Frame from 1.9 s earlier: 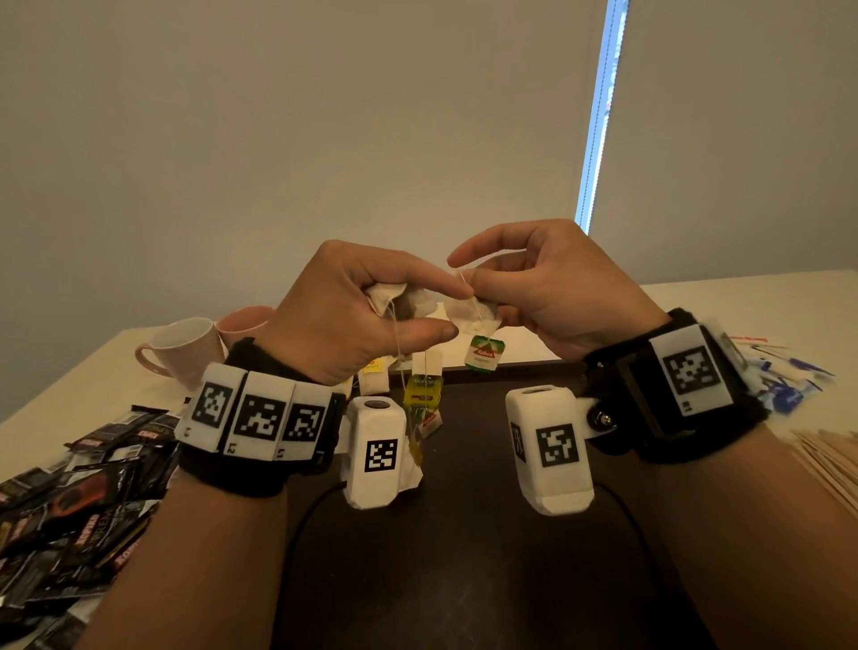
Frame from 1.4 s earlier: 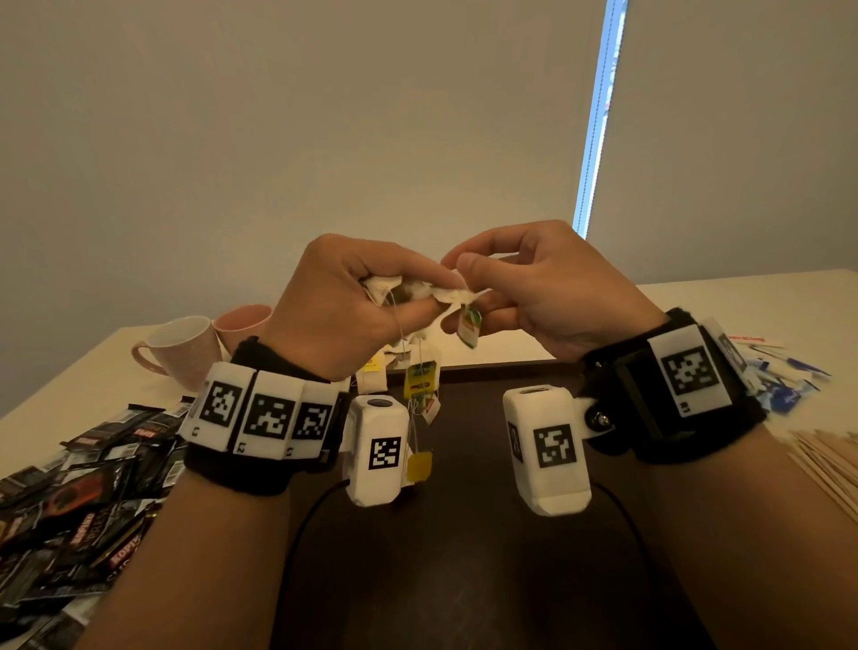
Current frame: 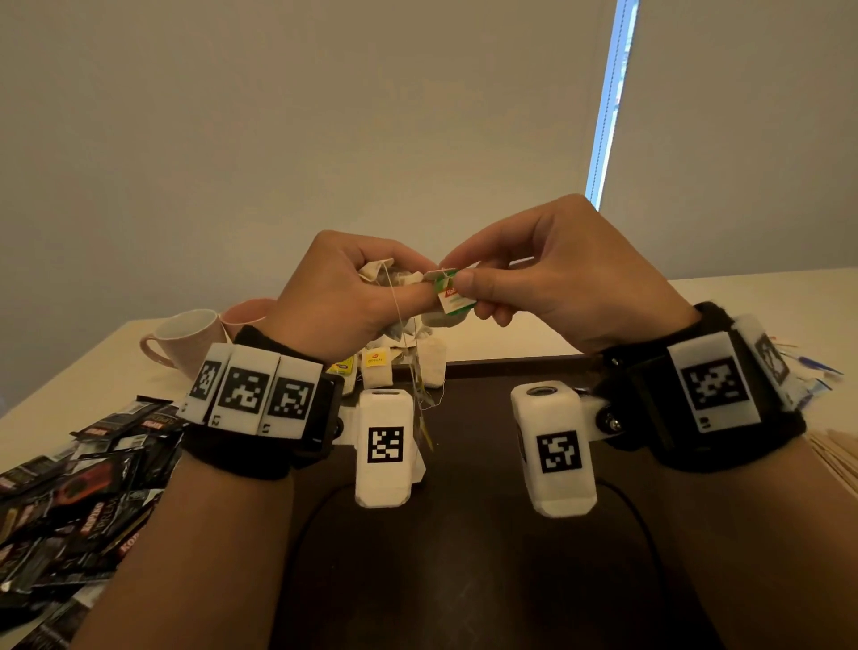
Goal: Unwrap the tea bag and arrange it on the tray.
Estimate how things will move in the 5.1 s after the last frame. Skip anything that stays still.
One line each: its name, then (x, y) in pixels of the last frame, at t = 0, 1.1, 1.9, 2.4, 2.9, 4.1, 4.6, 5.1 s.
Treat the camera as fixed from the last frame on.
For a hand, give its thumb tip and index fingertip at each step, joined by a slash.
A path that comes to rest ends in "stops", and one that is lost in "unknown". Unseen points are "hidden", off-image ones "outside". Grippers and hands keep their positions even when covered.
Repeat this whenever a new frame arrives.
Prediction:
bunch of tea bags: (386, 279) (265, 249) (186, 248) (220, 253) (238, 256) (317, 245) (358, 288) (367, 295)
tea bag with green and red tag: (452, 298) (377, 372) (331, 384) (331, 382) (340, 369) stops
tea bag with yellow-green tag: (418, 465) (418, 465) (418, 465) (418, 465) (344, 455) (416, 336) (456, 296) (447, 379)
left hand: (457, 284)/(451, 276) (337, 233)/(344, 233) (252, 218)/(254, 223) (281, 231)/(282, 235) (299, 237)/(299, 241) (374, 220)/(376, 233) (401, 291)/(412, 293) (391, 296)/(406, 298)
right hand: (455, 276)/(444, 264) (368, 340)/(368, 334) (338, 367)/(336, 360) (335, 355)/(344, 349) (371, 469)/(361, 448) (407, 330)/(418, 346) (454, 305)/(433, 286) (428, 362)/(415, 358)

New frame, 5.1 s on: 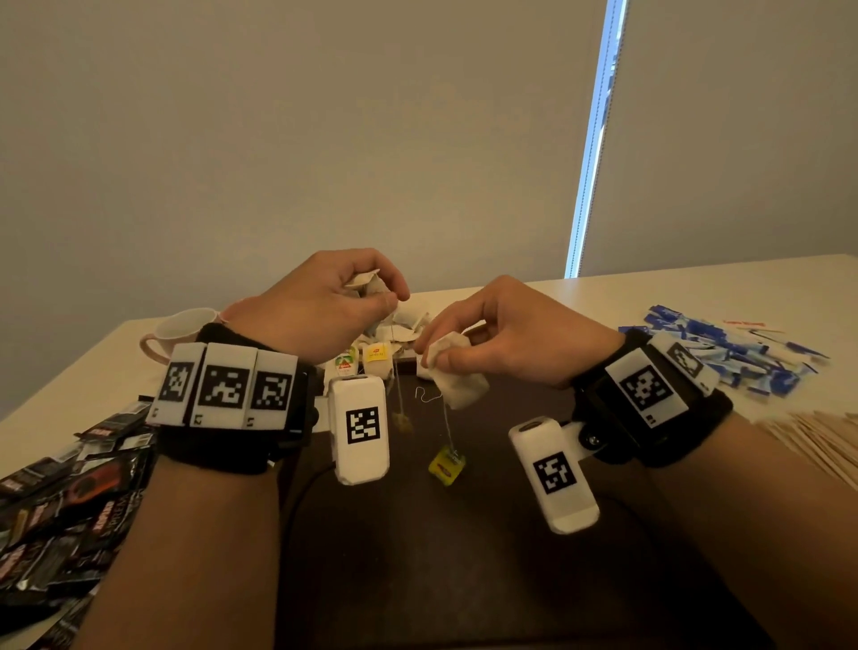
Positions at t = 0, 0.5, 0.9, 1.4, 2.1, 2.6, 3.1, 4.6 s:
bunch of tea bags: (371, 291) (363, 282) (381, 268) (397, 268) (383, 266) (359, 246) (328, 242) (379, 375)
tea bag with yellow-green tag: (457, 371) (470, 329) (476, 296) (476, 278) (459, 290) (443, 262) (401, 250) (449, 400)
left hand: (395, 291)/(410, 293) (430, 289)/(398, 301) (440, 267)/(431, 275) (456, 249)/(461, 260) (449, 256)/(450, 266) (420, 225)/(425, 236) (382, 209)/(386, 222) (428, 355)/(434, 365)
right hand: (432, 355)/(419, 351) (453, 314)/(445, 308) (456, 287)/(465, 271) (460, 253)/(458, 251) (448, 283)/(445, 276) (428, 307)/(423, 286) (408, 371)/(403, 383) (465, 344)/(455, 329)

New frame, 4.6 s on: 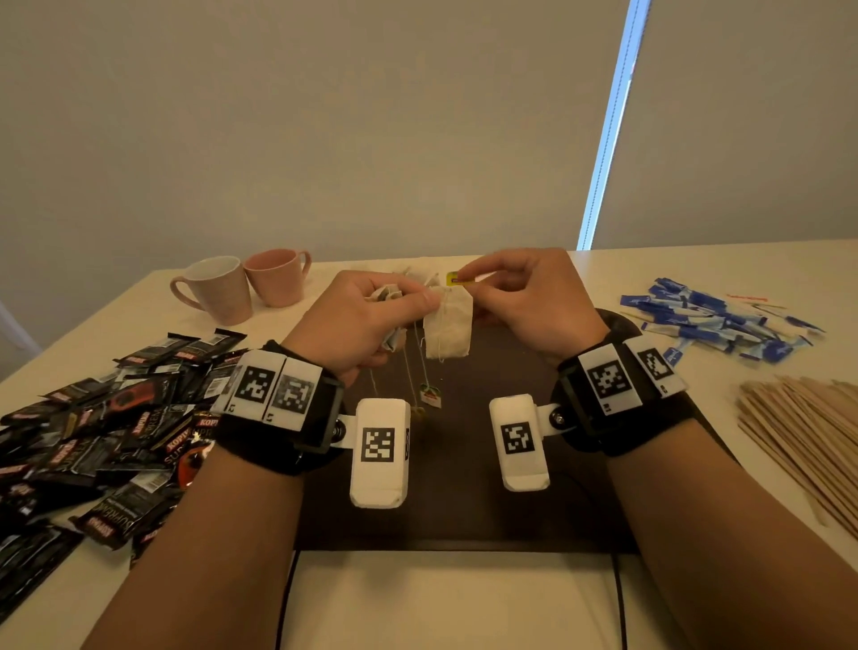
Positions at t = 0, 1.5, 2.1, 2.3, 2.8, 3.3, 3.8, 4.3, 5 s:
bunch of tea bags: (387, 306) (383, 305) (305, 297) (292, 301) (291, 303) (315, 324) (323, 325) (328, 322) (319, 316)
tea bag with yellow-green tag: (448, 322) (438, 315) (393, 309) (363, 324) (339, 326) (334, 334) stops
left hand: (433, 290)/(438, 301) (430, 288)/(430, 299) (350, 275)/(362, 289) (343, 278)/(351, 292) (331, 277)/(346, 298) (310, 247)/(354, 295) (325, 251)/(355, 297) (337, 274)/(347, 296) (340, 280)/(348, 293)
right hand: (468, 287)/(460, 273) (449, 290)/(451, 285) (405, 295)/(405, 292) (368, 314)/(368, 309) (357, 319)/(356, 312) (360, 284)/(368, 291) (333, 315)/(347, 321) (351, 302)/(359, 303) (356, 292)/(357, 286)

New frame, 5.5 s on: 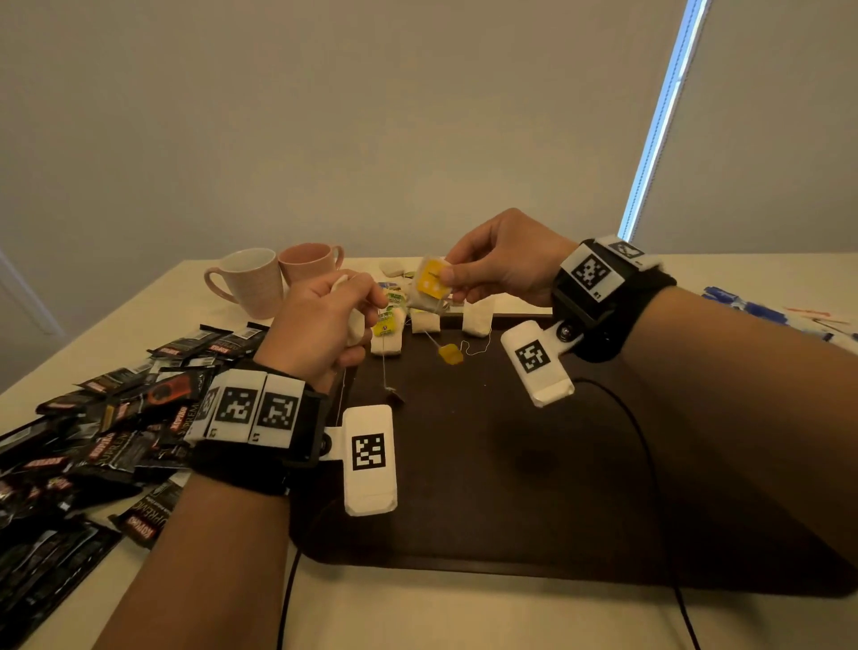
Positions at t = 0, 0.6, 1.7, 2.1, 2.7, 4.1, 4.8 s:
bunch of tea bags: (351, 315) (346, 314) (368, 331) (378, 342) (364, 314) (354, 304) (348, 303)
tea bag with yellow tag: (430, 285) (421, 321) stops
tea bag with yellow tag: hidden hidden hidden (392, 299) (428, 328) (413, 317) (408, 321)
left hand: (372, 277)/(383, 304) (366, 272)/(379, 300) (356, 247)/(414, 306) (390, 257)/(429, 314) (415, 294)/(409, 298) (406, 285)/(400, 295) (394, 279)/(405, 282)
right hand: (441, 278)/(440, 275) (430, 318)/(428, 309) (389, 289)/(375, 281) (402, 270)/(399, 274) (426, 284)/(426, 286) (429, 288)/(427, 290) (423, 291)/(424, 294)

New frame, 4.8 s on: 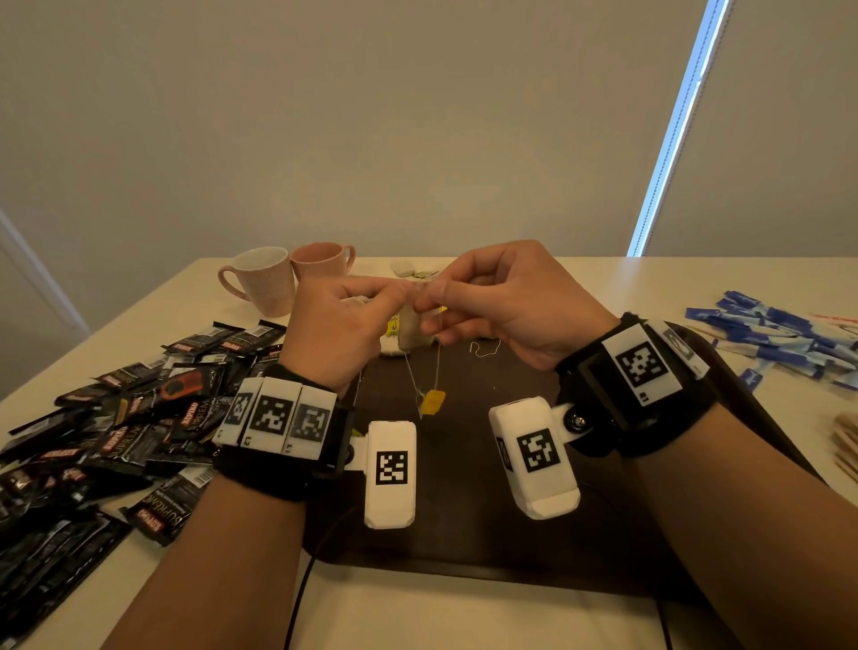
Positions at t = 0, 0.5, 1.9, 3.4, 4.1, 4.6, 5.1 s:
tea bag with yellow tag: (416, 322) (416, 300) (410, 272) (442, 301) (453, 325) (441, 321) (428, 314)
left hand: (403, 279)/(414, 282) (399, 267)/(413, 284) (387, 255)/(399, 254) (420, 274)/(425, 298) (437, 304)/(445, 316) (425, 294)/(431, 308) (413, 282)/(424, 303)
right hand: (431, 291)/(432, 295) (426, 310)/(429, 297) (411, 382)/(410, 384) (454, 308)/(457, 309) (449, 266)/(446, 256) (441, 260)/(436, 268) (438, 289)/(438, 279)

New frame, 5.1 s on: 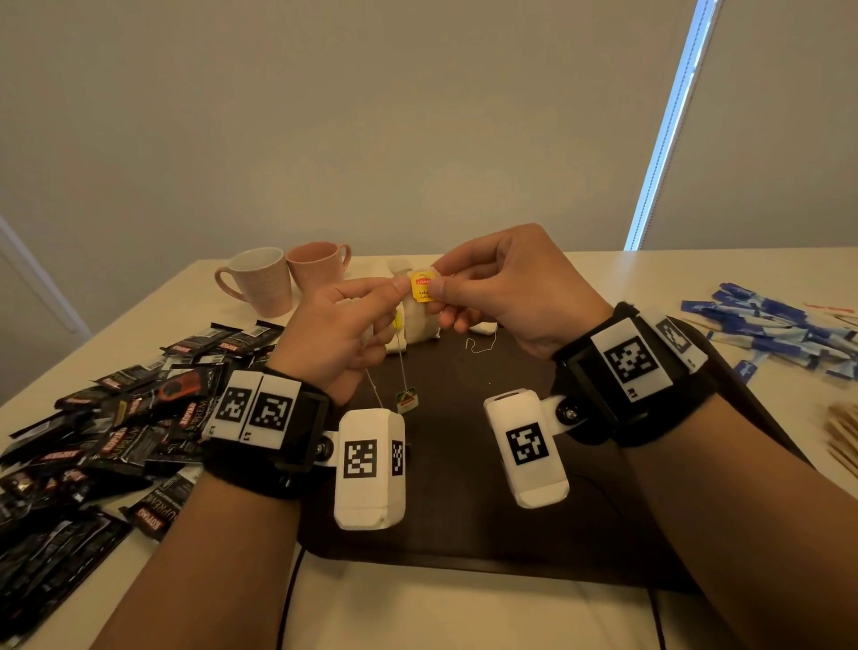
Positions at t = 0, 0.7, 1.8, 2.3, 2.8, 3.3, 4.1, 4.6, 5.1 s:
bunch of tea bags: hidden hidden hidden hidden (363, 317) (367, 329) (373, 317) (352, 301) hidden
tea bag with yellow tag: (420, 311) (433, 309) (420, 326) (417, 322) (418, 332) stops
left hand: (407, 280)/(417, 300) (386, 273)/(404, 288) (383, 273)/(406, 291) (385, 275)/(405, 294) (367, 255)/(402, 282) (348, 241)/(406, 280) (401, 271)/(406, 280) (398, 274)/(407, 280) (386, 273)/(398, 280)
right hand: (431, 286)/(432, 276) (437, 299)/(440, 292) (423, 340)/(426, 327) (415, 336)/(431, 321) (406, 299)/(421, 304) (375, 315)/(385, 309) (410, 303)/(418, 294) (418, 316)/(423, 319) (426, 359)/(425, 374)

